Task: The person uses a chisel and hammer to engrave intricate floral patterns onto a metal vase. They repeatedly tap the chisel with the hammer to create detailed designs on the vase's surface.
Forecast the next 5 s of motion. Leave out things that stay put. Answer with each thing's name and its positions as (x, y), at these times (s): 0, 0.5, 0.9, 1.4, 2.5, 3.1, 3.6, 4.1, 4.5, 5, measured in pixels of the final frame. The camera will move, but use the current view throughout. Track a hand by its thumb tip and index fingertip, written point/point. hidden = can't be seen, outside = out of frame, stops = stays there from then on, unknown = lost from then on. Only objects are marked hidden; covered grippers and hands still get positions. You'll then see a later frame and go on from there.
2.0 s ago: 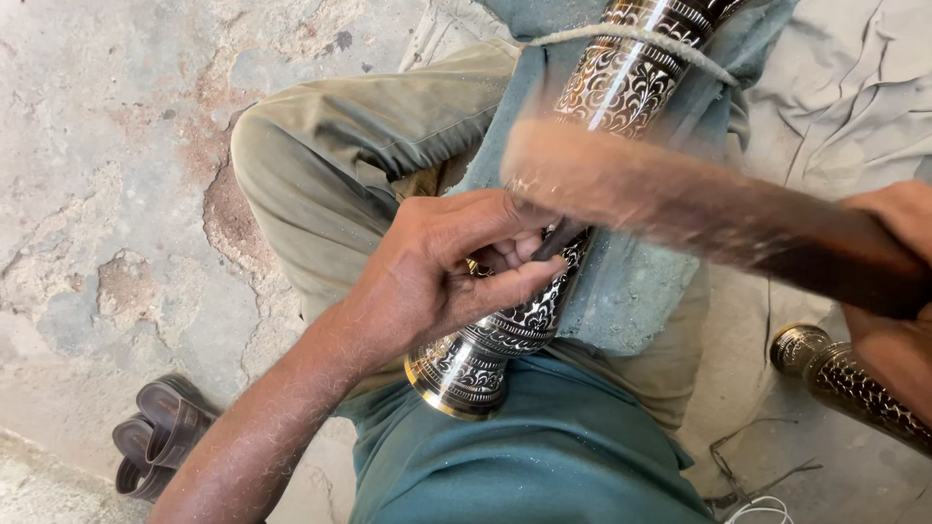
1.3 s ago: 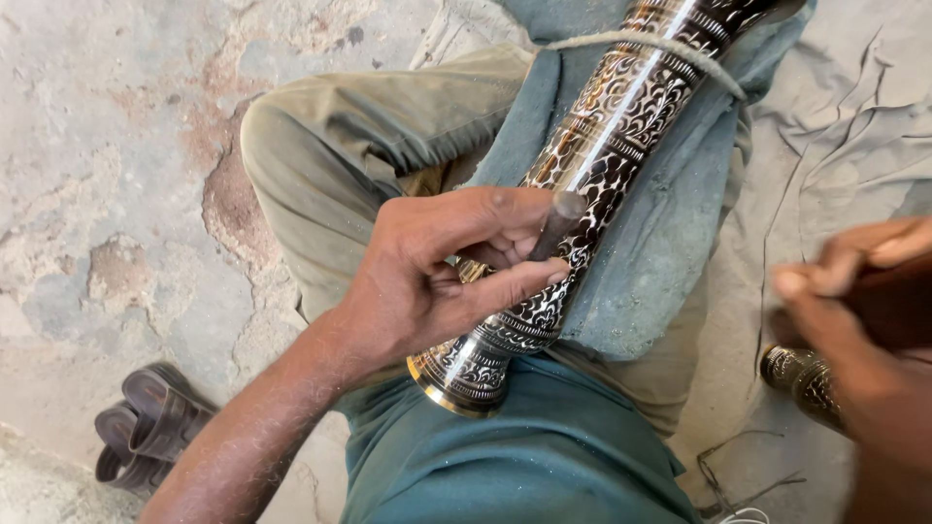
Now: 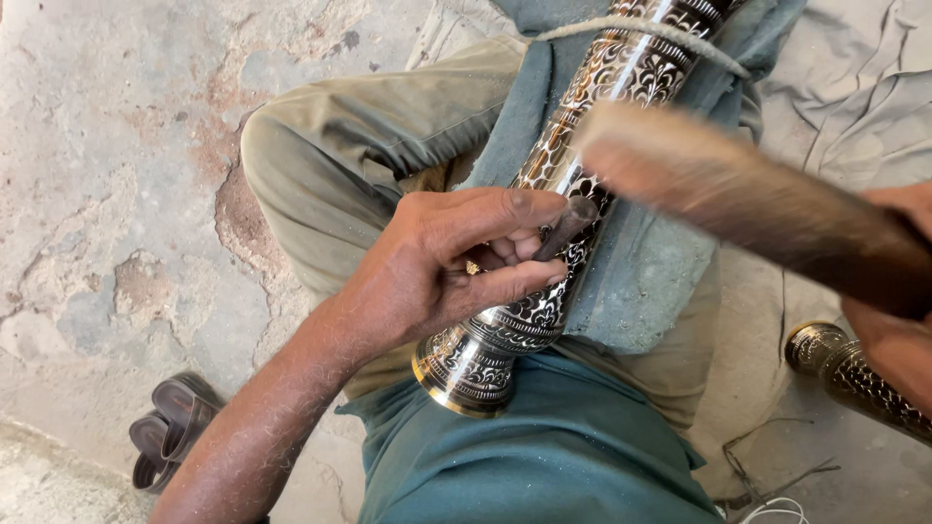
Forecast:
metal chisel: (565, 230) (571, 235) (571, 237) (569, 236) (551, 207) (600, 232) (534, 185) (525, 194) (542, 191) (551, 198)
wooden mallet stick: (757, 207) (877, 151) (801, 174) (899, 257) (905, 192) (861, 178) (906, 111) outside (838, 81) (716, 149)
left hand: (560, 281)/(573, 210) (558, 283)/(577, 212) (559, 289)/(580, 215) (559, 288)/(576, 221) (557, 262)/(539, 219) (580, 284)/(597, 218) (557, 229)/(523, 196) (555, 232)/(519, 200) (561, 232)/(544, 181) (569, 234)/(558, 171)
right hand: (829, 270)/(852, 271) (824, 260)/(849, 268) (827, 258)/(851, 272) (823, 271)/(849, 293) (814, 275)/(832, 278) (830, 290)/(832, 269) (864, 227)/(894, 225) (859, 178)/(888, 172) (850, 193)/(877, 187) (838, 203)/(865, 199)

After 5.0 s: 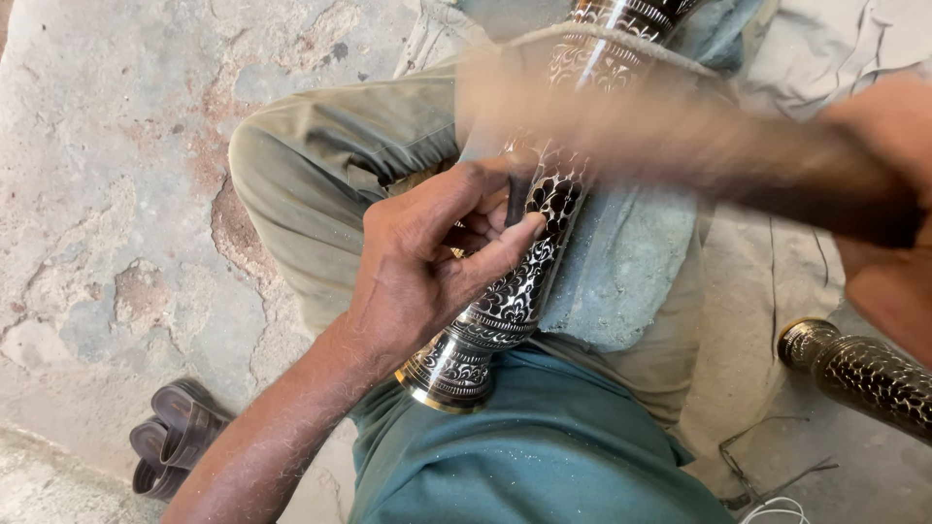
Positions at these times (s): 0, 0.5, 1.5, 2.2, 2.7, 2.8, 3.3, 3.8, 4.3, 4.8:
metal chisel: (517, 196) (520, 188) (524, 215) (518, 200) (537, 228) (545, 208) (545, 215) (578, 270) (582, 282) (591, 343)
wooden mallet stick: (699, 148) (694, 137) (717, 173) (829, 235) (720, 181) (895, 159) (839, 175) (817, 301) (826, 352) (781, 394)
left hand: (536, 231)/(522, 170) (537, 229)/(525, 171) (542, 241)/(525, 195) (533, 247)/(521, 175) (544, 257)/(532, 201) (546, 256)/(540, 195) (544, 268)/(538, 210) (552, 310)/(589, 245) (540, 318)/(602, 269) (541, 359)/(624, 332)
right hand: (819, 198)/(846, 194) (816, 187)/(840, 183) (818, 189)/(842, 184) (751, 236)/(788, 212) (802, 241)/(830, 214) (807, 244)/(833, 218) (785, 299)/(826, 277) (699, 305)/(737, 297) (704, 370)/(734, 370) (682, 434)/(715, 422)

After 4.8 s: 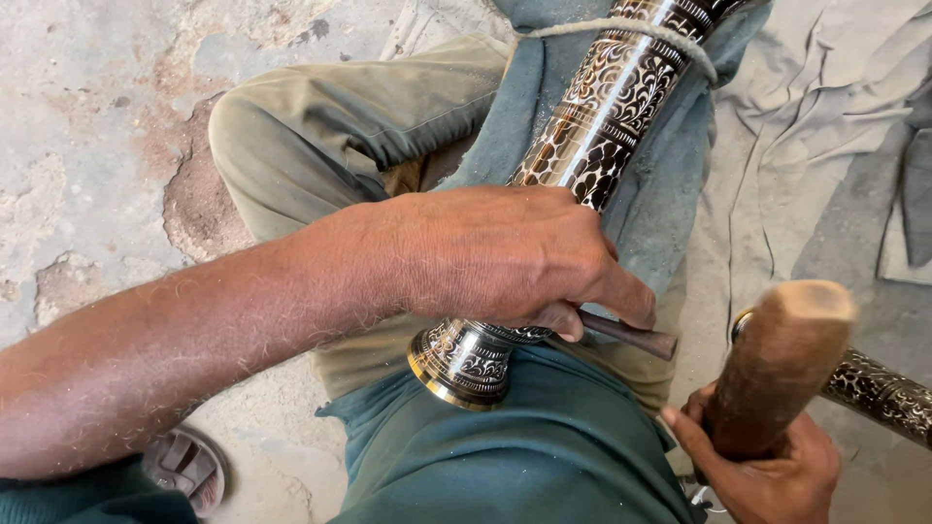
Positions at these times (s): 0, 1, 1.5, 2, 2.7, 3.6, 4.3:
metal chisel: (626, 333) (628, 322) (626, 317) (622, 314) (415, 175) (433, 154) (442, 156)
wooden mallet stick: (772, 376) (843, 403) (806, 387) (744, 379) (646, 336) stops
engraved black metal vase: (574, 167) (574, 167) (574, 167) (574, 167) (574, 167) (597, 191) (579, 191)
left hand: (577, 350)/(657, 322) (576, 345)/(661, 314) (579, 340)/(659, 307) (569, 336)/(650, 307) (442, 202)/(425, 149) (460, 160)/(437, 137) (471, 169)/(448, 153)
right hand: (675, 417)/(706, 404) (716, 410)/(746, 408) (710, 406)/(740, 383) (723, 406)/(756, 396) (668, 337)/(688, 319) (542, 378)/(595, 270) (544, 363)/(588, 259)

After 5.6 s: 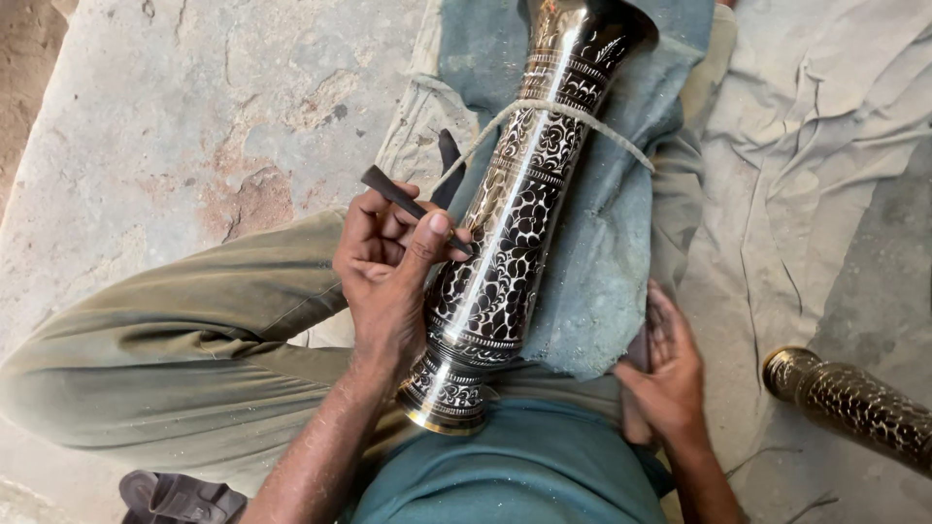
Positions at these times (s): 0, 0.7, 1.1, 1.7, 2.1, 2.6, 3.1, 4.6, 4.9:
metal chisel: (408, 204) (437, 238) (448, 235) (445, 237) (444, 227) (448, 225) (458, 237) (447, 249) (455, 240)
wooden mallet stick: (636, 371) (819, 140) (582, 94) (559, 82) (484, 113) (523, 95) (583, 163) (536, 115) (590, 153)
left hand: (439, 218)/(420, 193) (483, 259)/(450, 249) (490, 254)/(450, 229) (488, 251)/(449, 233) (487, 252)/(449, 235) (485, 251)/(454, 230) (490, 253)/(459, 217) (491, 264)/(454, 253) (497, 269)/(461, 262)
right hand: (619, 358)/(660, 285) (716, 281)/(751, 234) (781, 98)/(717, 30) (820, 94)/(761, 64) (721, 146)/(649, 104) (748, 135)/(694, 100) (704, 130)/(663, 79) (732, 162)/(743, 132) (727, 150)/(747, 125)

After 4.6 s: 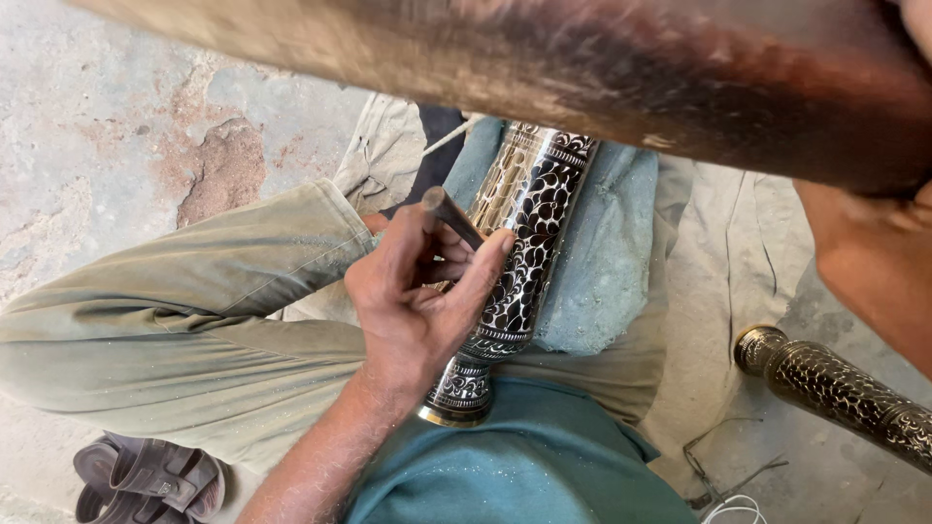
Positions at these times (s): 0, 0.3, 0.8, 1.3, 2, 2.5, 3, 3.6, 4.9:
metal chisel: (456, 220) (465, 210) (438, 211) (460, 214) (467, 471) (607, 248) (616, 267) (615, 269) (539, 254)
wooden mallet stick: (553, 76) (608, 121) (685, 62) (738, 92) (855, 160) (767, 335) (700, 312) (759, 370) (854, 224)
left hand: (504, 238)/(463, 224) (508, 243)/(470, 235) (499, 239)/(465, 213) (509, 243)/(468, 241) (529, 502)/(522, 474) (582, 284)/(612, 228) (579, 295)/(630, 252) (576, 300)/(636, 252) (518, 305)/(539, 225)
right hand: (766, 139)/(776, 108) (762, 126)/(780, 101) (820, 101)/(848, 88) (850, 75)/(893, 41) (716, 244)/(747, 225) (658, 376)/(717, 336) (701, 361)/(714, 340) (717, 345)/(766, 336) (781, 284)/(789, 277)

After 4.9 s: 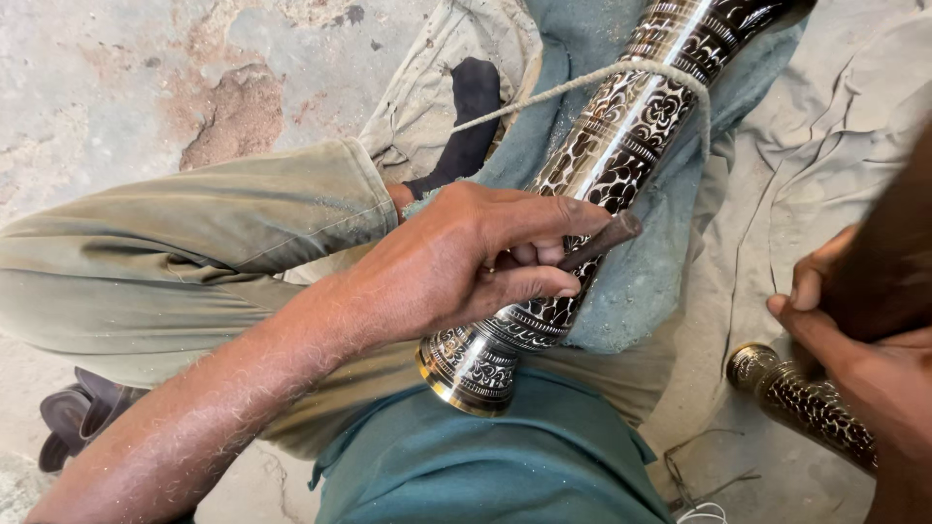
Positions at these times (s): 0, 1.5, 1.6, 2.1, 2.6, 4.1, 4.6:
metal chisel: (600, 243) (601, 246) (599, 247) (604, 250) (492, 181) (630, 348) (635, 346)
wooden mallet stick: (881, 255) (895, 264) (888, 215) (914, 356) (708, 240) (721, 417) (741, 421)
left hand: (571, 294)/(604, 214) (571, 291)/(605, 210) (574, 292)/(609, 212) (569, 295)/(613, 219) (518, 217)/(510, 157) (602, 365)/(681, 343) (587, 357)/(665, 332)
right hand: (797, 305)/(808, 299) (859, 324)/(859, 307) (860, 327)/(858, 306) (864, 349)/(866, 309) (601, 343)/(616, 289) (654, 416)/(677, 416) (671, 434)/(702, 424)

